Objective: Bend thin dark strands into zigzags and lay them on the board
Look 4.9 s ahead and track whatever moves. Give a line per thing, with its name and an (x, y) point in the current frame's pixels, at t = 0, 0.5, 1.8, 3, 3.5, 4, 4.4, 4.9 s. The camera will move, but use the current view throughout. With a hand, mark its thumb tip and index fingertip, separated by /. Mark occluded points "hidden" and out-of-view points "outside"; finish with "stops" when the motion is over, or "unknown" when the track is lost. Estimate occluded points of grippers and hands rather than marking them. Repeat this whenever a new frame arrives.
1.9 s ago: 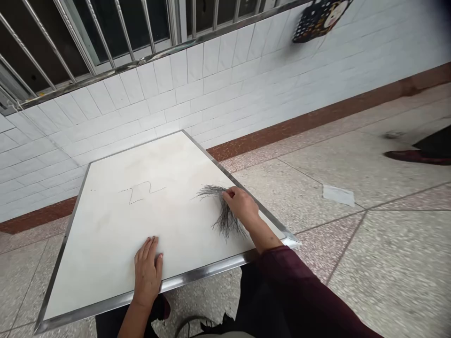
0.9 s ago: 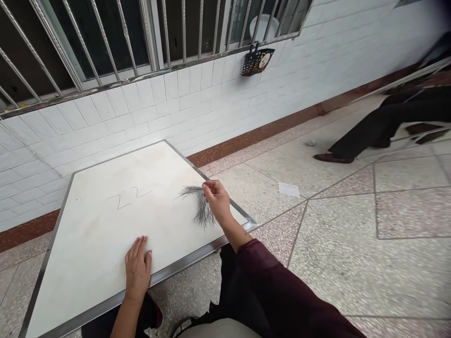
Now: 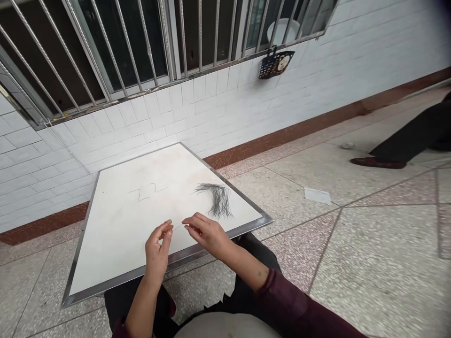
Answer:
thin dark strand: (178, 223) (173, 235) (171, 235) (171, 241) (169, 244) (165, 245) (165, 230) (167, 241)
left hand: (171, 230)/(171, 222) (166, 241)/(167, 227) (155, 243)/(153, 230) (167, 243)/(169, 227) (165, 245)/(166, 228) (150, 236)/(150, 224) (162, 245)/(161, 230) (167, 238)/(163, 228)
right hand: (188, 226)/(182, 224) (184, 233)/(181, 235) (188, 231)/(184, 233) (176, 241)/(175, 245) (172, 246)/(172, 246) (173, 249)/(171, 246) (174, 239)/(172, 240) (170, 245)/(171, 250)

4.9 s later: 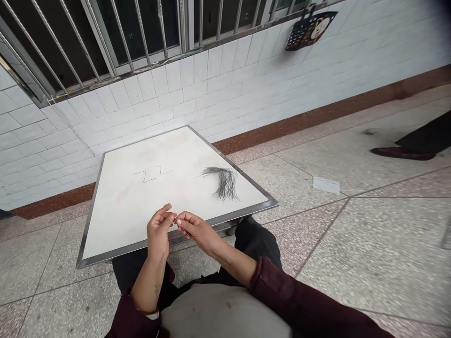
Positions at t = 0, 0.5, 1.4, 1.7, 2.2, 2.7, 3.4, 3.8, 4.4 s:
thin dark strand: (173, 216) (167, 218) (158, 215) (162, 213) (161, 212) (170, 219) (171, 222) (171, 222) (166, 220)
left hand: (173, 213)/(169, 205) (165, 214)/(158, 205) (167, 219)/(162, 208) (171, 221)/(167, 210) (171, 223)/(166, 211) (169, 222)/(163, 211) stops
right hand: (176, 219)/(177, 224) (176, 230)/(174, 227) (177, 233)/(173, 233) (178, 234)/(174, 237) (178, 229)/(176, 226) (182, 216)/(184, 213) (185, 215)/(185, 212) stops

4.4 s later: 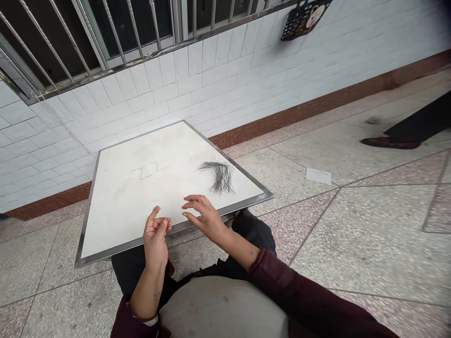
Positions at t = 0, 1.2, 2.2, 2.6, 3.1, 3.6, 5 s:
thin dark strand: (163, 217) (160, 213) (159, 216) (150, 215) (161, 217) (162, 218) (165, 217)
right hand: (185, 212)/(183, 209) (174, 221)/(172, 222) (175, 223)/(171, 224) (174, 223)/(171, 220) (174, 224)/(169, 222) (170, 222)/(169, 223) (174, 229)/(175, 226)

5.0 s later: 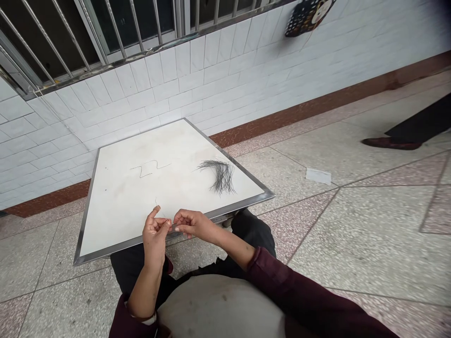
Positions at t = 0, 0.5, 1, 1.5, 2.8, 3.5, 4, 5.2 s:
thin dark strand: (165, 216) (161, 217) (162, 218) (162, 223) (165, 214) (174, 216) stops
left hand: (169, 218)/(158, 206) (172, 221)/(164, 208) (176, 225)/(169, 211) (176, 224)/(167, 212) (189, 229)/(189, 225) (168, 215)/(171, 210) (173, 222)/(170, 208) (169, 220)/(172, 202)
right hand: (174, 228)/(175, 225) (178, 224)/(175, 223) (181, 224)/(178, 224) (186, 223)/(183, 223) (173, 216)/(169, 213) (184, 212)/(181, 212) (184, 217)/(179, 218) (183, 216)/(178, 215)

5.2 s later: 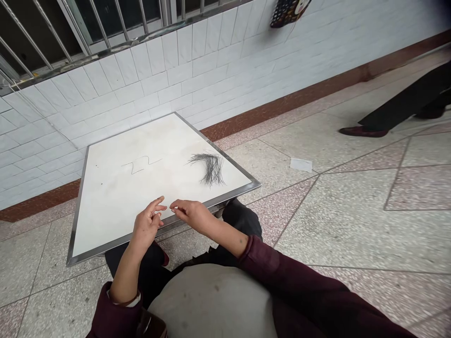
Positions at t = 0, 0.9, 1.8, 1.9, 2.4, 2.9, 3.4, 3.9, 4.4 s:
thin dark strand: (165, 209) (166, 205) (171, 205) (172, 204) (173, 204) (173, 205) (169, 207) stops
left hand: (160, 215)/(163, 197) (164, 209)/(163, 193) (165, 207)/(172, 194) (167, 208)/(175, 195) (167, 209)/(175, 197) (164, 214)/(172, 200) (155, 216)/(161, 201) (156, 219)/(160, 203) (157, 218)/(163, 205)
right hand: (174, 210)/(170, 209) (174, 207)/(171, 204) (177, 206)/(173, 205) (178, 206)/(174, 206) (179, 206)/(175, 207) (180, 205)/(178, 205) (182, 205)/(177, 205) (177, 210)/(171, 210) (180, 208)/(173, 209)

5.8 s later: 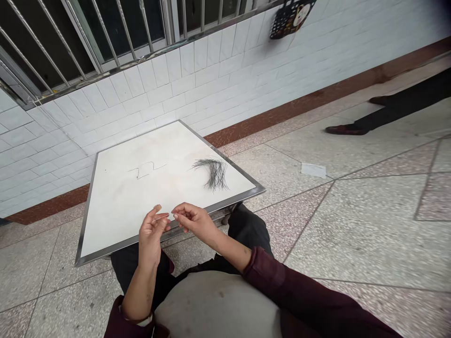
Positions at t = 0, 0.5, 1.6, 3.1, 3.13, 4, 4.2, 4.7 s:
thin dark strand: (170, 215) (169, 207) (161, 216) (165, 223) (165, 223) (171, 224) (172, 230) (173, 224)
left hand: (165, 218)/(161, 207) (178, 224)/(179, 217) (165, 218)/(160, 207) (178, 227)/(169, 214) (178, 226)/(169, 214) (160, 216)/(160, 209) (161, 218)/(164, 214) (161, 218)/(163, 213)
right hand: (174, 215)/(172, 213) (174, 211)/(175, 209) (174, 218)/(173, 226) (176, 225)/(176, 222) (176, 224)/(175, 222) (178, 217)/(179, 220) (177, 221)/(178, 220) (178, 222)/(180, 217)

